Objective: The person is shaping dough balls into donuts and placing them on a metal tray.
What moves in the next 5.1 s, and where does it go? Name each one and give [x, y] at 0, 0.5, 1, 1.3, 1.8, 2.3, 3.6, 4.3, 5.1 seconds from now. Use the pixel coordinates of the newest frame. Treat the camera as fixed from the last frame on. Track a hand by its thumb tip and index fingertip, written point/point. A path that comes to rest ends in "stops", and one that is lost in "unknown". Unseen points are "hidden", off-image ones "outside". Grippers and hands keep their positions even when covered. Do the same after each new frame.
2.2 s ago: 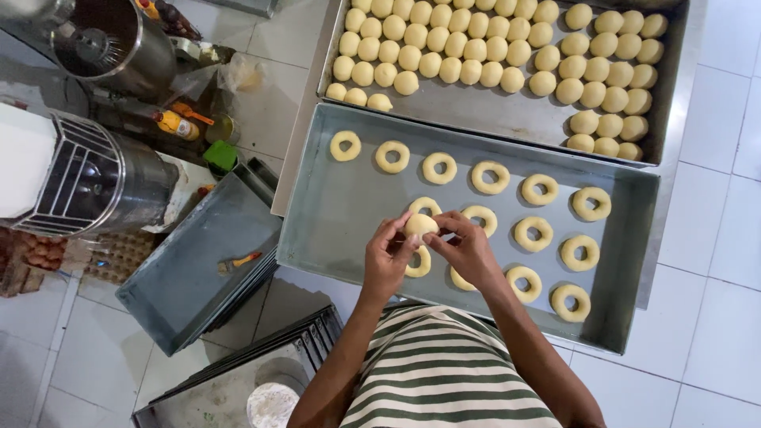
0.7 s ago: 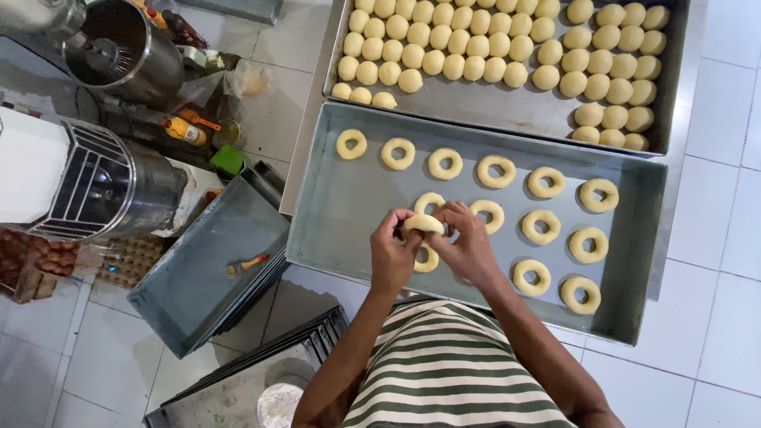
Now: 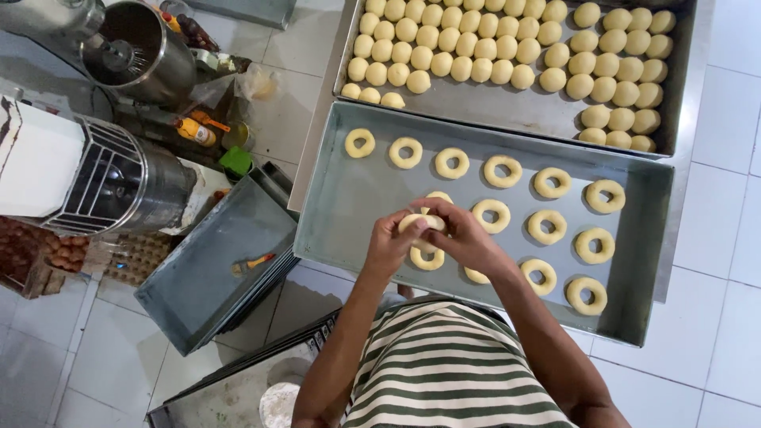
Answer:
pale yellow dough piece: [421, 225] [420, 227] [420, 233] [413, 230] [415, 237] [417, 236] [411, 234] [408, 234] [414, 242]
left hand: [422, 221]/[426, 226] [428, 228]/[428, 228] [434, 232]/[434, 220] [421, 233]/[412, 238] [419, 235]/[424, 231] [386, 231]/[407, 241] [397, 230]/[394, 244] [411, 234]/[395, 239] [421, 236]/[428, 218]
right hand: [424, 238]/[413, 205] [425, 242]/[406, 214] [419, 245]/[404, 217] [420, 238]/[411, 206] [417, 251]/[405, 225] [422, 241]/[411, 212] [422, 250]/[407, 217] [418, 242]/[403, 210] [415, 248]/[398, 218]

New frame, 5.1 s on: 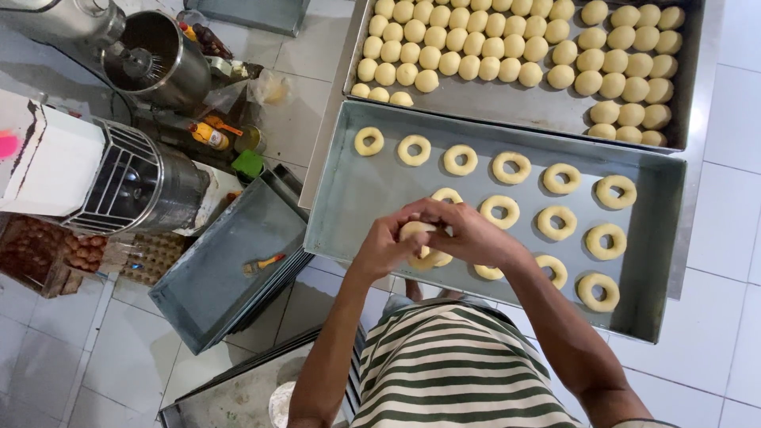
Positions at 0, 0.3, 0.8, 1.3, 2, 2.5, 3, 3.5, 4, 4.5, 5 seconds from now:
pale yellow dough piece: [419, 237] [416, 232] [418, 231] [419, 230] [418, 230] [413, 225] [407, 193] stops
left hand: [425, 231]/[433, 213] [418, 232]/[416, 237] [421, 227]/[427, 212] [404, 229]/[411, 238] [416, 233]/[419, 237] [392, 213]/[406, 227] [366, 166]/[399, 184] [381, 173]/[389, 178] [384, 175]/[393, 196] [381, 184]/[387, 195] [382, 195]/[388, 192]
right hand: [419, 242]/[403, 213] [425, 242]/[406, 210] [417, 234]/[400, 210] [424, 228]/[411, 198] [423, 231]/[409, 205] [422, 225]/[419, 227] [437, 159]/[421, 181] [424, 189]/[414, 191] [424, 187]/[416, 180] [432, 190]/[425, 179] [455, 123]/[451, 118]

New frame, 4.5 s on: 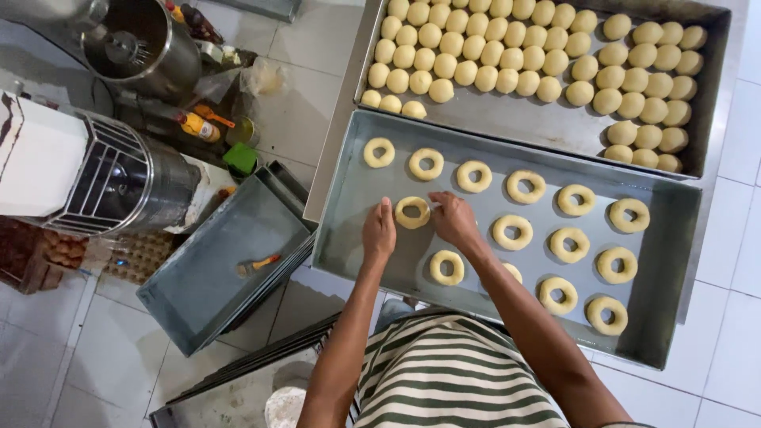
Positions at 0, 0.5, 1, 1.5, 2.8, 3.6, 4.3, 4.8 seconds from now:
pale yellow dough piece: [441, 90] [441, 90] [441, 90] [443, 89] [463, 222] [476, 235] [482, 245] [480, 243]
left hand: [386, 201]/[391, 210] [387, 211]/[392, 207] [391, 214]/[392, 208] [409, 174]/[405, 160] [456, 227]/[448, 201] [468, 239]/[467, 218] [475, 244]/[474, 232] [464, 243]/[454, 227]
right hand: [439, 207]/[431, 195] [465, 141]/[462, 135] [450, 105]/[451, 104] [442, 91]/[456, 86] [465, 231]/[467, 203] [478, 243]/[479, 221] [483, 253]/[488, 240] [481, 245]/[478, 231]

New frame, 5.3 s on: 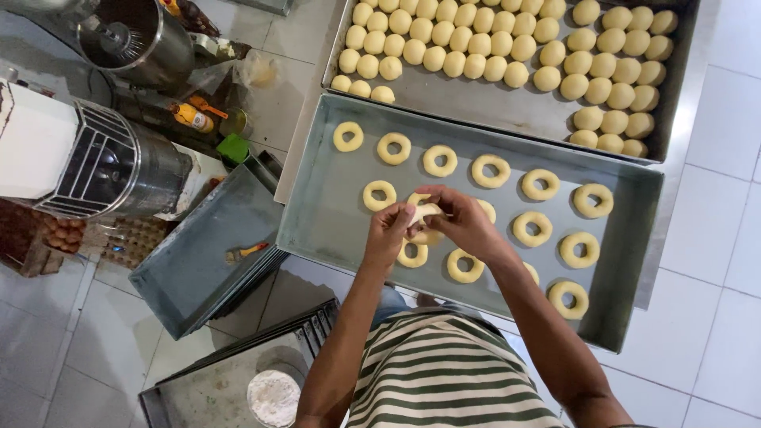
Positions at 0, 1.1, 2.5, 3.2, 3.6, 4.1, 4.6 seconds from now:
pale yellow dough piece: [422, 220] [402, 220] [394, 216] [395, 210] [390, 216] [391, 214] [387, 211]
left hand: [412, 207]/[418, 218] [409, 218]/[416, 212] [371, 199]/[398, 195] [370, 200]/[376, 215] [398, 219]/[403, 204] [388, 215]/[385, 221] [390, 213]/[389, 212]
right hand: [427, 220]/[415, 195] [400, 230]/[381, 211] [391, 219]/[381, 197] [404, 217]/[393, 189] [391, 224]/[378, 196] [399, 216]/[388, 189] [393, 220]/[382, 196]

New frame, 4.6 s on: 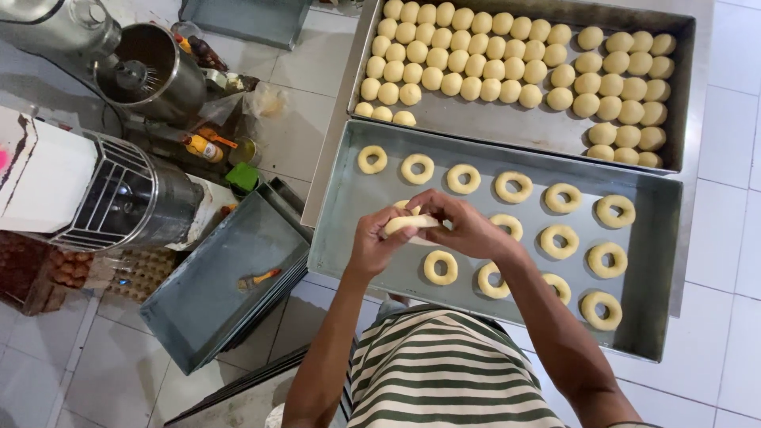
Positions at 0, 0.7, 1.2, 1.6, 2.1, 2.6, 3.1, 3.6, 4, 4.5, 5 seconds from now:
pale yellow dough piece: [411, 226] [407, 225] [409, 229] [387, 213] [370, 210] [370, 210] [369, 211] [375, 204] [373, 202] [372, 196] [363, 211]
left hand: [415, 227]/[412, 227] [381, 220]/[401, 226] [353, 205]/[396, 212] [330, 192]/[368, 193] [327, 199]/[351, 196] [334, 197]/[351, 194] [335, 197]/[347, 196] [382, 209]/[365, 190] [395, 212]/[371, 188] [394, 211]/[370, 185] [397, 201]/[376, 174]
right hand: [418, 235]/[408, 211] [420, 238]/[409, 212] [448, 178]/[417, 221] [417, 172]/[396, 203] [374, 176]/[376, 202] [370, 181]/[381, 198] [372, 184]/[378, 192] [392, 169]/[386, 165] [425, 119]/[422, 115] [424, 106]/[430, 112] [412, 112]/[420, 105]

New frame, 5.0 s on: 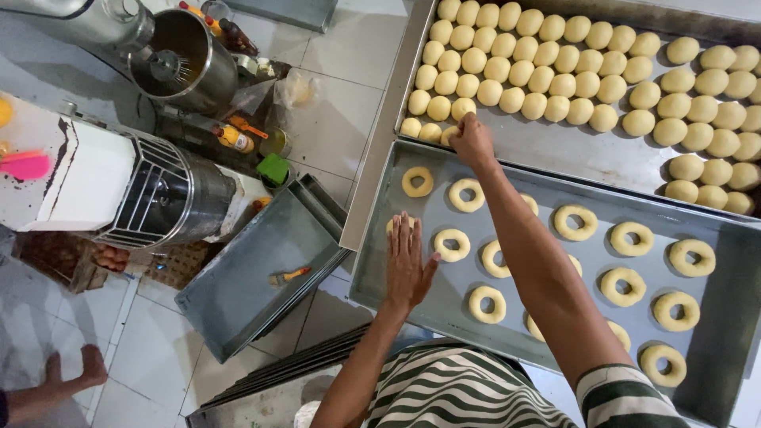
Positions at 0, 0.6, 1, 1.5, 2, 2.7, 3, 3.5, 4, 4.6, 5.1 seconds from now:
pale yellow dough piece: [451, 137] [503, 167] [481, 252] [489, 286] [499, 303] [503, 315] [502, 317] [501, 318] [502, 323] [505, 334] [503, 345]
left hand: [439, 256]/[415, 219] [446, 254]/[440, 234] [470, 260]/[470, 240] [479, 284]/[470, 253] [489, 299]/[482, 269] [492, 303]/[492, 290] [489, 301]/[490, 290] [491, 299]/[479, 294] [491, 302]/[486, 277] [503, 311]/[507, 284] [482, 321]/[496, 297]
right hand: [452, 135]/[461, 127] [509, 164]/[516, 147] [488, 249]/[487, 227] [491, 289]/[493, 264] [498, 301]/[499, 283] [502, 314]/[503, 299] [502, 317]/[504, 304] [508, 318]/[497, 309] [505, 310]/[503, 273] [494, 313]/[482, 291] [493, 324]/[481, 300]

